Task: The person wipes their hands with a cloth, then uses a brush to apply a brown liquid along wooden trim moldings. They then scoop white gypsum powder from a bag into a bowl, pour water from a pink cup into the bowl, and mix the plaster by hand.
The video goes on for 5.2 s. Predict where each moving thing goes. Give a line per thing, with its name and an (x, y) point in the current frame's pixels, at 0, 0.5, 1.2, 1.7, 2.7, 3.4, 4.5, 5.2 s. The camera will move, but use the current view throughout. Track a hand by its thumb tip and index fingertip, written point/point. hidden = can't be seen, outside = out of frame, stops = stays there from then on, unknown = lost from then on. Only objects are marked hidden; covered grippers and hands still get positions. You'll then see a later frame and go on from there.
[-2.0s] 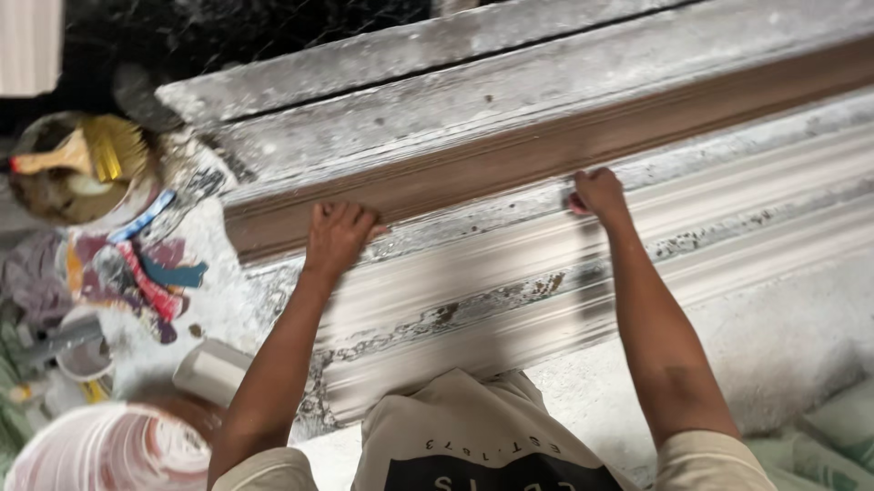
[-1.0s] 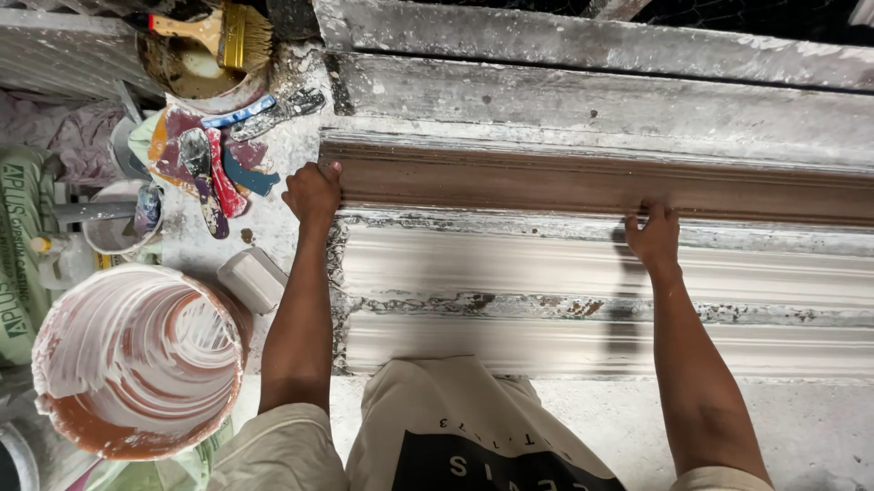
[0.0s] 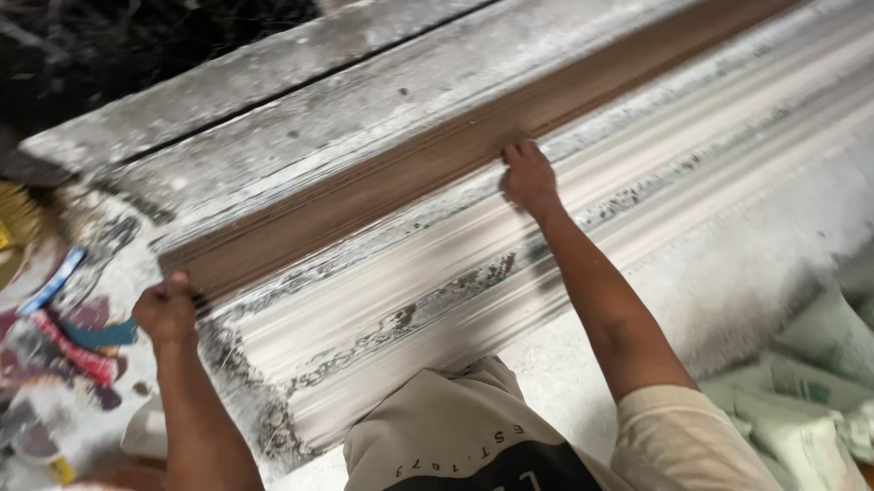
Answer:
long brown cornice mold: (492, 130) (497, 123) (544, 81) stops
wooden-handled paintbrush: (14, 221) (14, 221) (14, 221) (14, 221) (26, 187) outside outside (326, 148)
left hand: (179, 261)/(175, 276) (202, 255)/(189, 279) (219, 275)/(182, 282) (281, 360)/(237, 337) outside (4, 185)/outside outside (299, 212)/(303, 203)
right hand: (510, 169)/(505, 154) (515, 150)/(514, 110) (402, 166)/(396, 137) (209, 329)/(196, 362) (314, 283)/(314, 269) (307, 287)/(308, 274) (331, 255)/(326, 243) (491, 242)/(479, 229)

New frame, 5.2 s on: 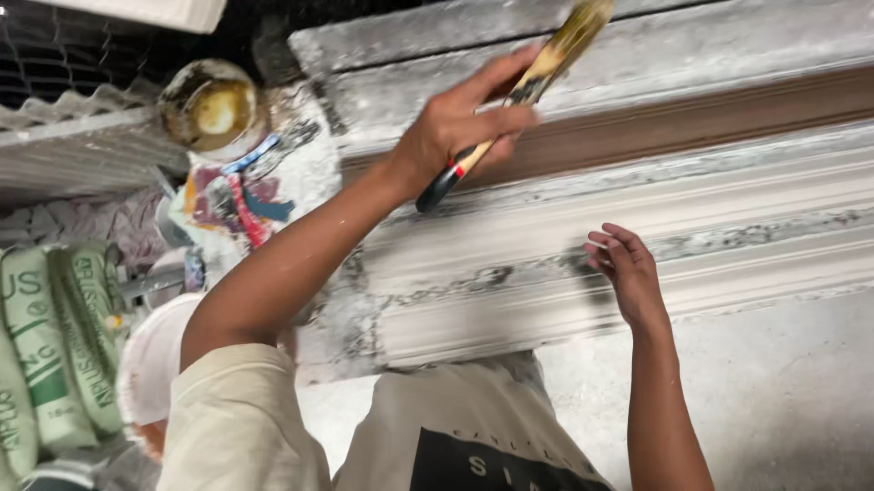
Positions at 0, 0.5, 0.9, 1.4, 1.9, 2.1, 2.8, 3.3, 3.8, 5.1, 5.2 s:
wooden-handled paintbrush: (526, 93) (774, 80) outside outside outside outside outside outside outside outside outside
left hand: (487, 141)/(500, 129) (783, 102)/(808, 99) outside outside outside outside outside outside outside outside outside
right hand: (615, 237)/(605, 224) (852, 264)/(833, 248) outside outside outside outside outside outside outside outside outside

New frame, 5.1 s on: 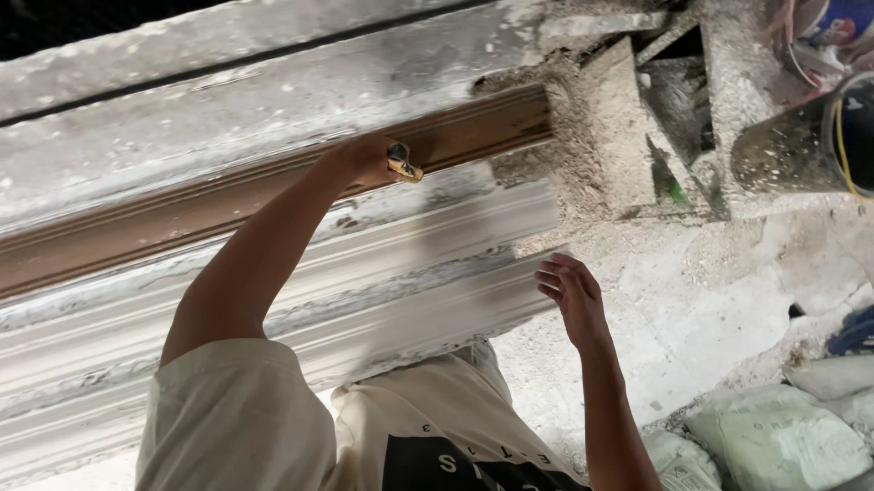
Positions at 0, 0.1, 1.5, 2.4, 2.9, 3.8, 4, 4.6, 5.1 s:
wooden-handled paintbrush: (404, 164) (378, 169) outside outside outside outside outside (9, 227) (203, 191)
left hand: (400, 182)/(399, 168) (374, 186)/(375, 173) outside outside outside outside outside (32, 237)/(24, 218) (220, 200)/(211, 179)
right hand: (565, 269)/(553, 257) (538, 269)/(528, 258) outside/(33, 487) outside outside outside outside (154, 410)/(162, 388) (409, 288)/(413, 271)

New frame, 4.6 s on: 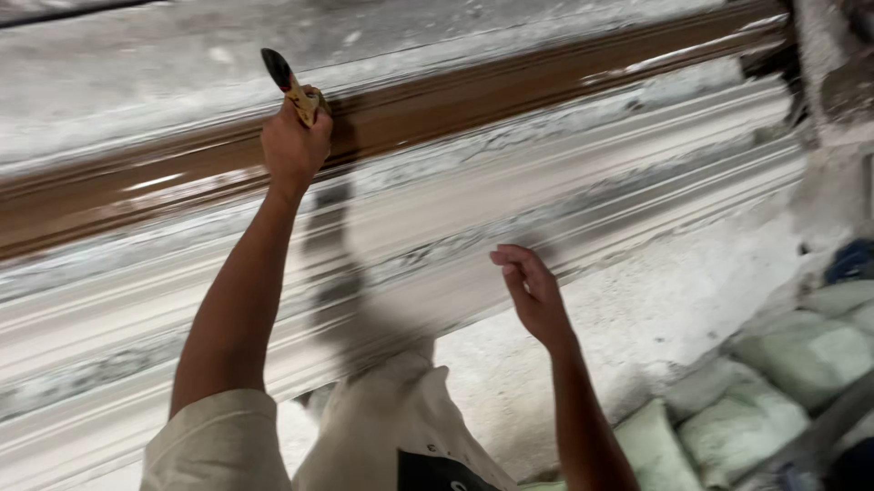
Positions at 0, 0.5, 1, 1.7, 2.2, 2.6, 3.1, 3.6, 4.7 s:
wooden-handled paintbrush: (298, 98) (498, 70) (605, 51) (768, 5) outside (561, 29) (341, 57) (88, 118) outside
left hand: (322, 110)/(310, 90) (513, 80)/(507, 58) (615, 57)/(611, 36) (782, 4)/outside (715, 8)/outside (566, 44)/(555, 27) (349, 88)/(326, 57) (135, 142)/(88, 114) outside
right hand: (505, 270)/(498, 253) (681, 166)/(676, 154) (746, 68)/(754, 49) (745, 89)/(740, 80) (749, 86)/(741, 78) (688, 77)/(677, 76) (501, 144)/(491, 143) (343, 190)/(334, 185) (6, 289)/(13, 271)

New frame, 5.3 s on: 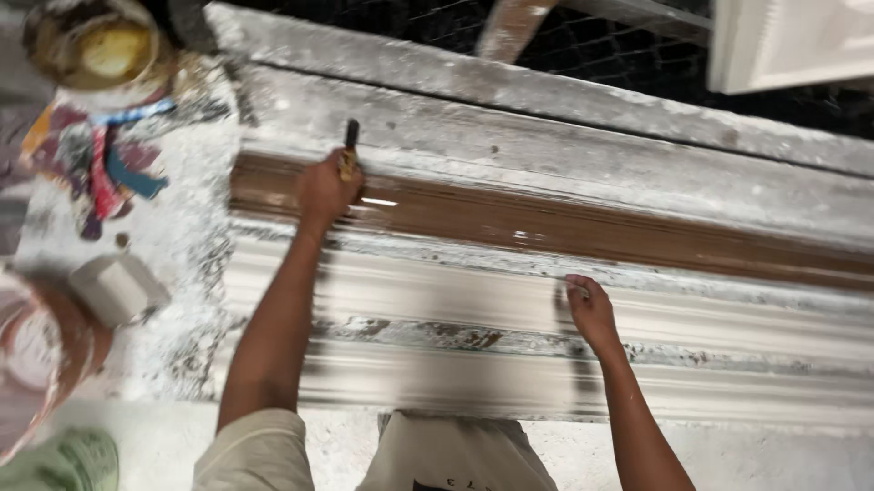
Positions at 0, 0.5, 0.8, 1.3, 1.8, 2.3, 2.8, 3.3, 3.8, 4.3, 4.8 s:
wooden-handled paintbrush: (350, 157) (565, 191) (665, 207) (818, 242) outside outside outside outside (752, 257) (571, 236) (264, 187)
left hand: (361, 172)/(347, 154) (561, 199)/(545, 176) (643, 212)/(631, 191) (796, 248)/(790, 228) outside outside outside outside (736, 256)/(726, 236) (560, 227)/(550, 205) (276, 188)/(260, 173)
right hand: (570, 286)/(566, 278) (680, 353)/(676, 341) (804, 429)/(801, 416) outside outside outside outside outside (839, 330)/(825, 322) (684, 283)/(674, 275) (511, 245)/(502, 236)

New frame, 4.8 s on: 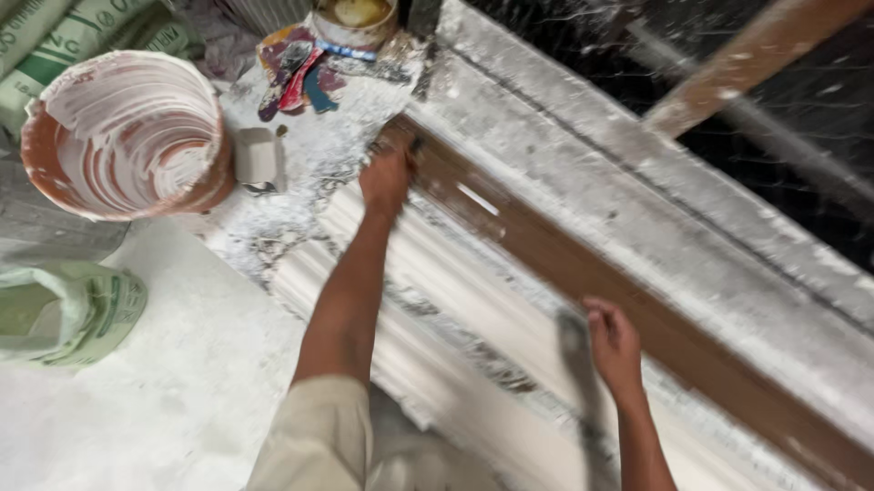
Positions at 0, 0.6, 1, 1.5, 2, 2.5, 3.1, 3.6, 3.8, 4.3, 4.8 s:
wooden-handled paintbrush: (412, 150) (391, 6) (390, 5) outside outside outside hidden hidden hidden hidden hidden
plaster-coated orange bucket: (130, 136) (130, 136) (130, 136) (130, 136) (169, 141) (197, 342) outside outside outside outside outside
left hand: (415, 161)/(410, 144) (409, 15)/(405, 22) outside/(385, 9) outside (118, 114)/(137, 126) (176, 267)/(181, 267) outside outside outside outside outside
right hand: (594, 317)/(588, 305) (516, 305)/(518, 298) (503, 317)/(507, 311) (331, 236)/(334, 222) (272, 132)/(283, 134) (312, 402)/(311, 398) outside outside outside outside outside

